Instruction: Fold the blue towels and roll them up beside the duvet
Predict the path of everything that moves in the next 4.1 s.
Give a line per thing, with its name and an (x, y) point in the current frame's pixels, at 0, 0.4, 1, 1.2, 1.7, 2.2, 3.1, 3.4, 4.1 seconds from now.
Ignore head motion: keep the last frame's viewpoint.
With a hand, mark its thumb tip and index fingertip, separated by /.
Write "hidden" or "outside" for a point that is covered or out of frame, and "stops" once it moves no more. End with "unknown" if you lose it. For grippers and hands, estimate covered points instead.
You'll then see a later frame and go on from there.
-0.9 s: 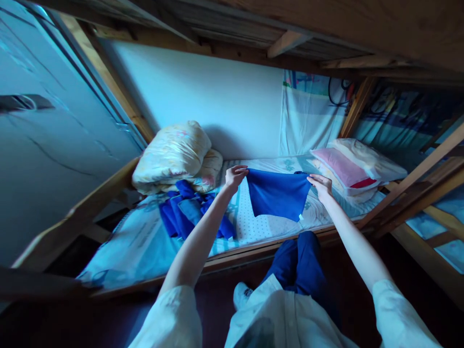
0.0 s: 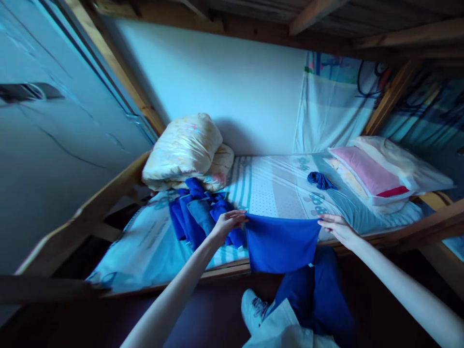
blue towel: (281, 243) (273, 197) (272, 218) stops
left hand: (248, 213)/(246, 211) (247, 183)/(247, 181) (252, 247)/(253, 243) (253, 244)/(252, 242) (254, 242)/(252, 242) (255, 247)/(253, 245) (252, 210)/(252, 209) (252, 204)/(252, 203) (250, 200)/(249, 199)
right hand: (316, 222)/(316, 216) (299, 189)/(302, 186) (294, 237)/(295, 237) (296, 235)/(295, 234) (295, 237)/(293, 235) (297, 239)/(295, 239) (286, 209)/(286, 207) (283, 201)/(283, 199) (282, 197)/(281, 195)

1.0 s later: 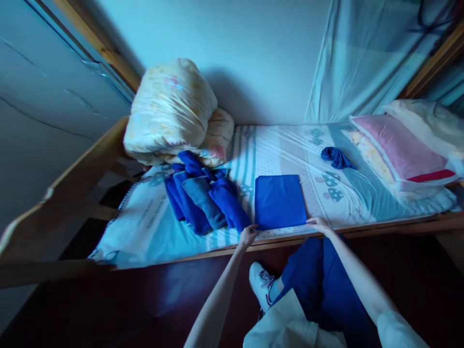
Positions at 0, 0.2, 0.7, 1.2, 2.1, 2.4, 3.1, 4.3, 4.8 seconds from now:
left hand: (258, 231)/(259, 226) (260, 228)/(258, 225) (260, 227)/(258, 225) (261, 232)/(259, 228) (257, 191)/(257, 190) (258, 183)/(257, 183) (255, 179)/(254, 178) (271, 210)/(265, 201) (272, 192)/(265, 184)
right hand: (305, 224)/(305, 222) (307, 221)/(305, 219) (305, 223)/(303, 220) (308, 226)/(305, 225) (296, 191)/(295, 189) (293, 182)/(292, 179) (291, 177)/(290, 174) (282, 206)/(283, 193) (277, 192)/(279, 181)

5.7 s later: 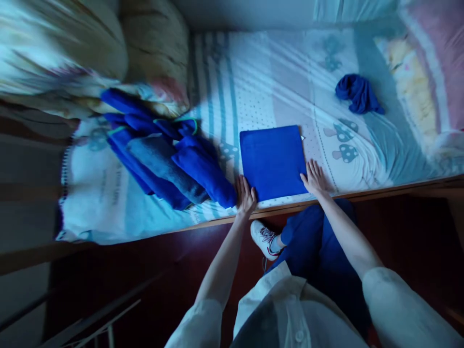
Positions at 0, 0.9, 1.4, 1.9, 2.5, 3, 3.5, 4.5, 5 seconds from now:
blue towel: (273, 162) (274, 161) (275, 162) (276, 175) (276, 172) (275, 167) stops
left hand: (253, 186)/(244, 174) (252, 197)/(248, 192) (249, 190)/(246, 193) (252, 203)/(250, 205) (249, 199)/(249, 196) (248, 190)/(247, 188) (246, 188)/(245, 187) (249, 194)/(244, 187) (258, 198)/(258, 184)
right hand: (301, 173)/(304, 160) (306, 183)/(305, 184) (307, 181)/(309, 182) unknown

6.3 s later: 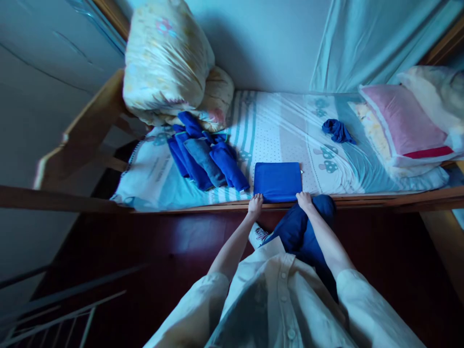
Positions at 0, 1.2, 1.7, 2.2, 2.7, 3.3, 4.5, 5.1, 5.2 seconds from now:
right hand: (297, 198)/(295, 197) (298, 187)/(299, 189) (297, 187)/(299, 188) (298, 187)/(301, 184) (293, 191)/(290, 182) (294, 189)/(291, 182) (298, 189)/(298, 184) stops

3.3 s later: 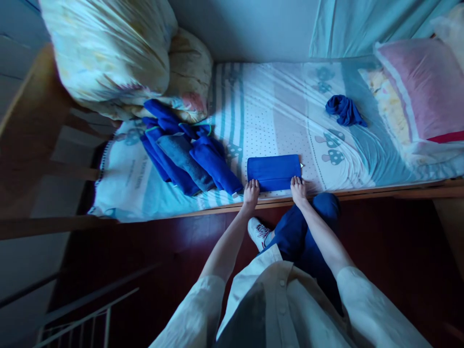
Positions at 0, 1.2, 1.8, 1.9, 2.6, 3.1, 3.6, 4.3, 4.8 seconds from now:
blue towel: (274, 172) (277, 177) (276, 178) (276, 178) (276, 177) (276, 176) (277, 181) stops
left hand: (255, 188)/(257, 180) (249, 190)/(252, 183) (249, 185)/(248, 183) (249, 185)/(248, 184) (252, 188)/(250, 178) (256, 186)/(258, 177) (255, 192)/(259, 184) (250, 187)/(252, 179) (252, 181)/(249, 177)
right hand: (294, 185)/(290, 178) (299, 186)/(299, 180) (298, 181)/(300, 178) (298, 181)/(300, 178) (298, 181)/(297, 173) (298, 184)/(294, 176) (299, 188)/(295, 182) (299, 182)/(300, 178) (299, 180)/(301, 178)

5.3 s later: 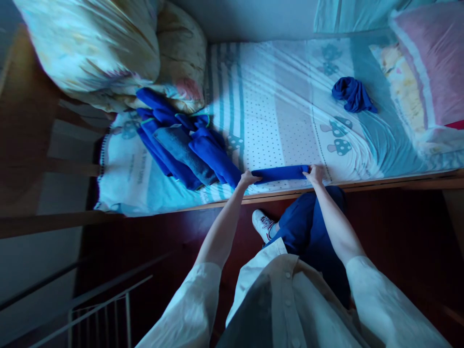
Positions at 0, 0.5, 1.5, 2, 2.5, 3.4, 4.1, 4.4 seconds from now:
blue towel: (280, 173) (281, 171) (246, 136) (240, 147) (236, 145) (232, 138) stops
crumpled blue towel: (353, 95) (353, 95) (353, 95) (353, 95) (353, 95) (353, 95) (350, 93) (344, 134)
right hand: (303, 171)/(307, 169) (304, 172)/(307, 167) (219, 138)/(232, 135) (215, 149)/(224, 140) (218, 157)/(227, 132) (337, 152)/(339, 146) (346, 110)/(344, 114) (348, 166)/(343, 169)

